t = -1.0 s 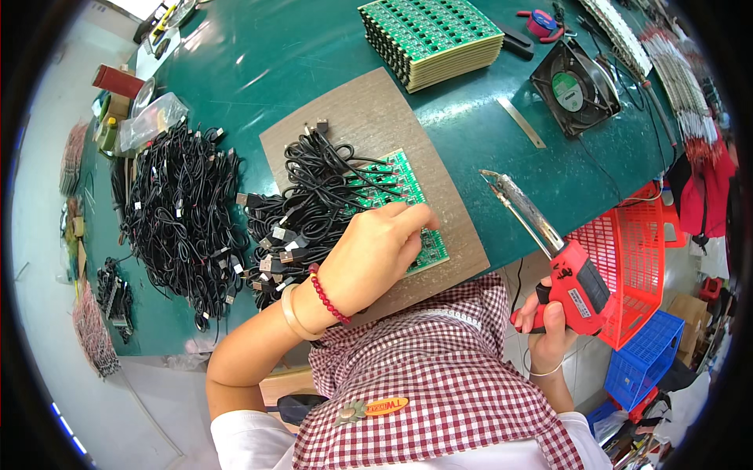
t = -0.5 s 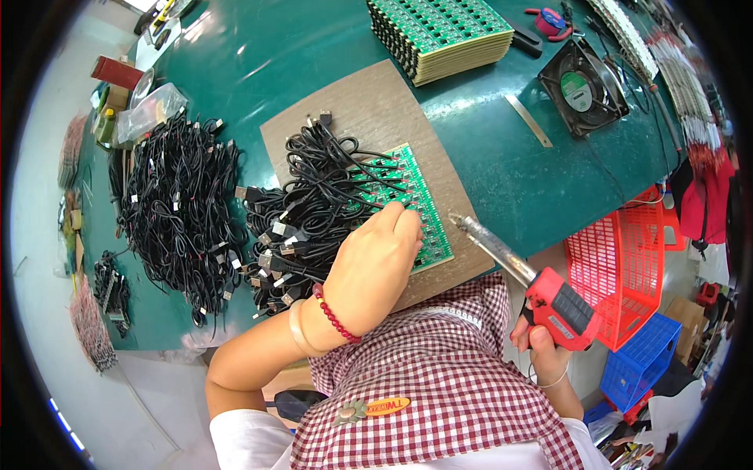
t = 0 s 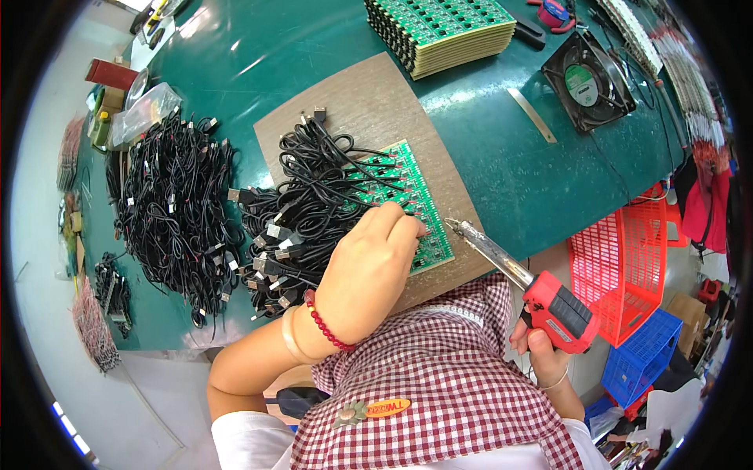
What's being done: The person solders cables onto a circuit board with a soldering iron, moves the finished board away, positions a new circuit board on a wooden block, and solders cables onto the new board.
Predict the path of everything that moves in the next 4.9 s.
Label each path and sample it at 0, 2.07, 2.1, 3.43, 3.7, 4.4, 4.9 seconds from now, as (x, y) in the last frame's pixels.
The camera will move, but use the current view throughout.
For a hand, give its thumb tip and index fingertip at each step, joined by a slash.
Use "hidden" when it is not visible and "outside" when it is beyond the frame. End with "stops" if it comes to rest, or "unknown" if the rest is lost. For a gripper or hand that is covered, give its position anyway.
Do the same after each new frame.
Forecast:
red soldering gun: (542, 293) (548, 288) (549, 288) (539, 303) (535, 301) (572, 273) (582, 273)
coiled black USB cable: hidden hidden hidden hidden hidden (232, 139) (290, 237)
left hand: (412, 242)/(417, 235) (415, 235)/(411, 232) (414, 235)/(411, 232) (419, 236)/(414, 235) (418, 234)/(412, 233) (236, 148)/(221, 137) (253, 242)/(310, 224)
right hand: (529, 335)/(523, 311) (537, 333)/(525, 315) (537, 333)/(526, 315) (526, 341)/(514, 337) (522, 339)/(509, 338) (563, 312)/(557, 288) (572, 311)/(564, 284)

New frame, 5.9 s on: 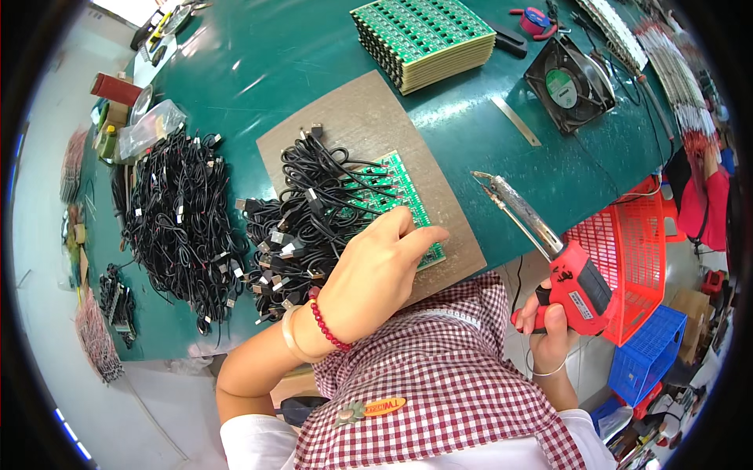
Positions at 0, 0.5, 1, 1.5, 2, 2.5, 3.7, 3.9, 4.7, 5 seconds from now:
red soldering gun: (567, 266) (537, 297) (525, 300) (521, 302) (534, 302) (533, 305) (531, 308) (541, 301) (579, 259) (582, 262)
coiled black USB cable: hidden hidden hidden hidden hidden hidden hidden hidden (207, 136) (268, 210)
left hand: (417, 249)/(439, 233) (409, 257)/(413, 252) (407, 254)/(409, 249) (411, 253)/(410, 250) (412, 252)/(412, 250) (415, 249)/(412, 248) (416, 249)/(416, 246) (415, 252)/(415, 248) (209, 135)/(202, 125) (283, 209)/(272, 185)
right hand: (556, 305)/(545, 282) (527, 334)/(519, 325) (513, 340)/(510, 331) (507, 342)/(506, 339) (522, 340)/(515, 335) (519, 345)/(512, 333) (519, 348)/(508, 341) (535, 336)/(521, 327) (572, 298)/(563, 276) (570, 302)/(563, 276)

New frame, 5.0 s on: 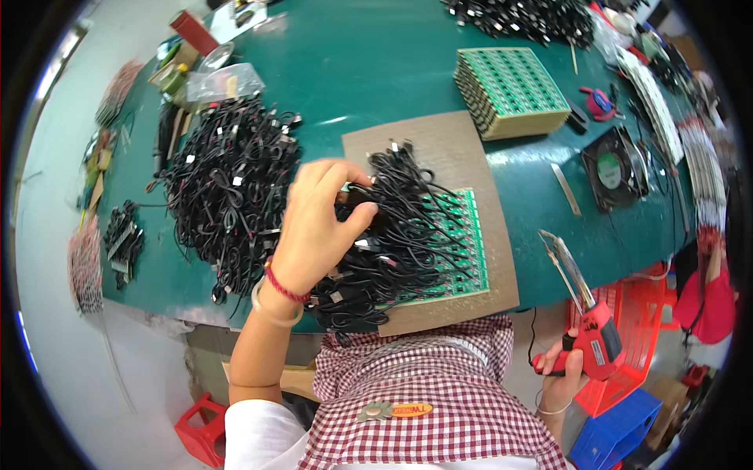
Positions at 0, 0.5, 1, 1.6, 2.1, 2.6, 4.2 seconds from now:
red soldering gun: (593, 320) (592, 323) (587, 317) (585, 315) (582, 314) (586, 313) (541, 350)
coiled black USB cable: (351, 203) (410, 253) hidden hidden hidden hidden hidden
left hand: (364, 207)/(364, 181) (412, 249)/(414, 241) (454, 255)/(449, 252) (445, 292)/(452, 282) (461, 300)/(471, 300) (464, 287)/(476, 276) (462, 289)/(463, 285)
right hand: (578, 351)/(574, 330) (577, 354)/(572, 332) (573, 350)/(568, 327) (571, 350)/(564, 324) (568, 350)/(561, 324) (571, 348)/(565, 323) (526, 382)/(522, 371)

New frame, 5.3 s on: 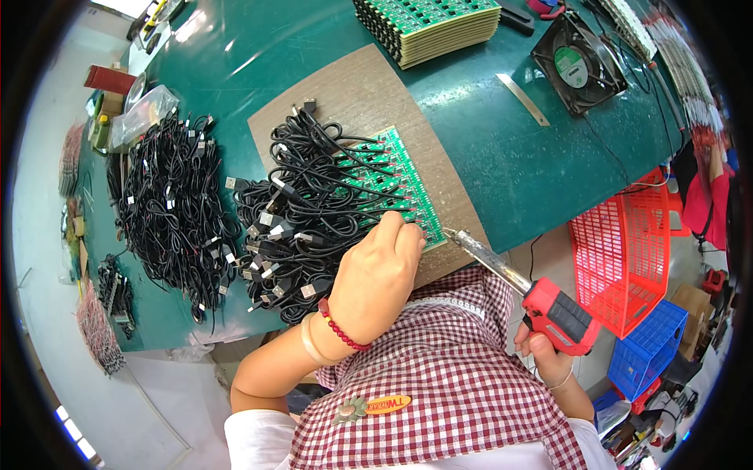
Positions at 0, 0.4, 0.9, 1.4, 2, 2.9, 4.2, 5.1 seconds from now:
red soldering gun: (541, 297) (530, 296) (545, 297) (538, 303) (528, 306) (548, 301) (552, 299) (626, 234)
green circuit board with black cables: (384, 192) (384, 192) (384, 192) (384, 192) (384, 192) (384, 192) (384, 192) (368, 244)
right hand: (526, 338)/(523, 329) (516, 340)/(516, 335) (530, 337)/(523, 330) (522, 344)/(519, 333) (515, 347)/(512, 343) (531, 341)/(521, 332) (535, 338)/(530, 323) (612, 267)/(604, 243)

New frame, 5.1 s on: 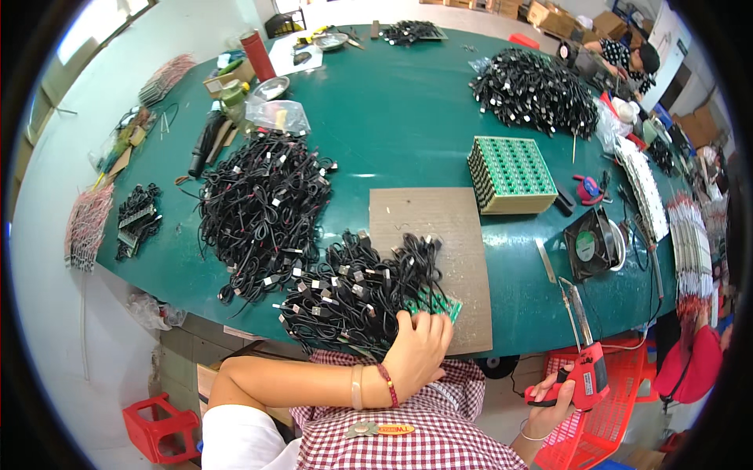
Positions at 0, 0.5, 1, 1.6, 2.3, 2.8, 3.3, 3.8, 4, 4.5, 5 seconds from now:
red soldering gun: (587, 360) (593, 356) (596, 352) (586, 329) (544, 302) (535, 312) (575, 314) (600, 335) (607, 327) (518, 293) (520, 289)
green circuit board with black cables: (421, 310) (311, 177) (351, 64) (356, 130) stops
brown wooden block: (433, 266) (433, 266) (433, 266) (430, 273) (424, 274) (421, 271) (418, 257) stops
green circuit board panel: (514, 166) (514, 166) (514, 166) (514, 166) (514, 166) (514, 166) (517, 162) (519, 174) (504, 219) (435, 311) (436, 317)
left hand: (438, 369)/(439, 318) (293, 115)/(312, 112) (345, 92)/(363, 81) (381, 215)/(348, 189) (382, 271)/(375, 233) (383, 295)/(372, 251) (488, 197)/(482, 150) (513, 208)/(515, 172) (487, 269)/(498, 223) (334, 232)/(327, 216) (338, 238)/(339, 233)
right hand: (571, 381)/(570, 365) (579, 377)/(577, 362) (580, 375)/(578, 360) (577, 354)/(566, 339) (538, 328)/(526, 311) (525, 336)/(515, 321) (559, 338)/(552, 322) (582, 358)/(579, 341) (590, 350)/(586, 331) (513, 325)/(498, 310) (515, 319)/(501, 306)

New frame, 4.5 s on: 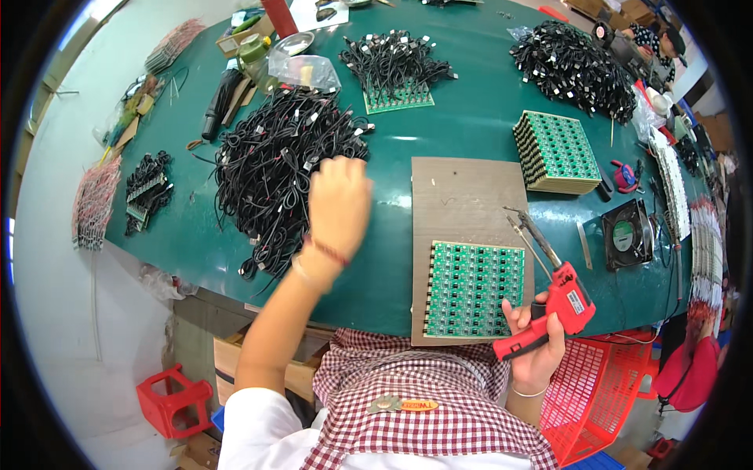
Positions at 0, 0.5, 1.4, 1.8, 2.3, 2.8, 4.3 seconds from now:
red soldering gun: (565, 281) (567, 278) (566, 282) (568, 282) (559, 305) (560, 303) (514, 312)
coiled black USB cable: hidden (387, 218) (357, 261) (362, 246) (365, 248) stops
left hand: (374, 202)/(367, 184) (382, 210)/(384, 204) (413, 280)/(413, 277) (423, 264)/(424, 259) (431, 253)/(442, 247) (431, 254)/(439, 246) (431, 252)/(428, 248)
right hand: (557, 314)/(543, 297) (560, 308)/(546, 292) (559, 312)/(544, 297) (561, 315)/(544, 299) (550, 340)/(538, 322) (550, 339)/(538, 320) (503, 347)/(499, 345)

